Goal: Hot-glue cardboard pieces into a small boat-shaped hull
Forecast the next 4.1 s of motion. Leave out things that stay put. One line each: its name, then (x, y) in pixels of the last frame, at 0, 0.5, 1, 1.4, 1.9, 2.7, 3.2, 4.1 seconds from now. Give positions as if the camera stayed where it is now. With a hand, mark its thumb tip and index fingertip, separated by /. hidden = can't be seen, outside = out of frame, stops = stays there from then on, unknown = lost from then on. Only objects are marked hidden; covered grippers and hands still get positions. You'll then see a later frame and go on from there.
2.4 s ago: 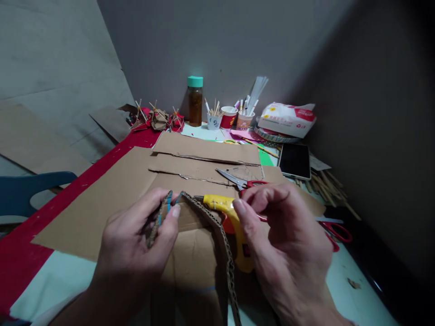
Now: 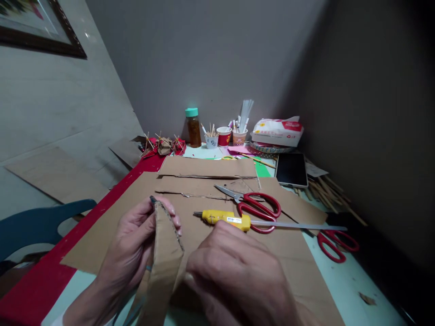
cardboard boat hull with blue lines: (159, 272) (159, 263) (174, 267) (173, 276) (178, 281) (191, 297) (186, 284) (186, 265)
left hand: (174, 212)/(170, 217) (172, 195)/(171, 193) (168, 209)/(171, 201) (172, 219)/(183, 215) (177, 224)/(186, 222) (189, 243)/(202, 249) (175, 219)/(179, 221) (170, 218)/(172, 213)

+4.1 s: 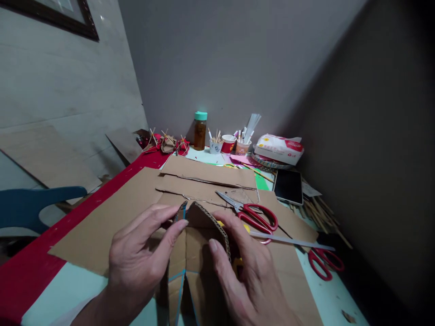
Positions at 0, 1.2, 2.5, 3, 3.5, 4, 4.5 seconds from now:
cardboard boat hull with blue lines: (194, 270) (194, 273) (187, 243) (191, 259) (201, 225) (212, 218) (224, 230)
left hand: (178, 221)/(183, 216) (171, 237)/(196, 212) (167, 279)/(193, 253) unknown
right hand: (215, 244)/(210, 216) (206, 254)/(204, 221) (203, 274)/(209, 248) (209, 276)/(219, 231) (210, 249)/(220, 252) (241, 239)/(231, 244) (265, 239)/(244, 265)

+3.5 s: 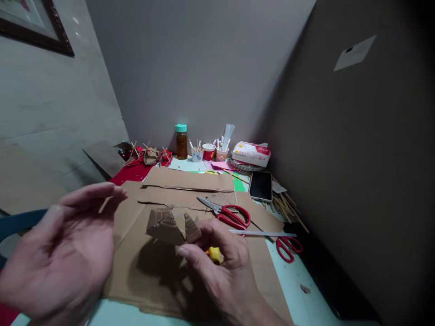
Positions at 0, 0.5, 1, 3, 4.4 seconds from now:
cardboard boat hull with blue lines: (173, 226) (181, 219) (185, 225) (193, 243) (169, 243)
left hand: (67, 197)/(104, 192) (169, 242)/(156, 190) (181, 240)/(168, 181) (179, 244)/(196, 205) (166, 238)/(180, 203)
right hand: (180, 245)/(189, 246) (200, 231)/(197, 238) (206, 225)/(201, 250) (204, 229)/(208, 296) (191, 237)/(180, 263)

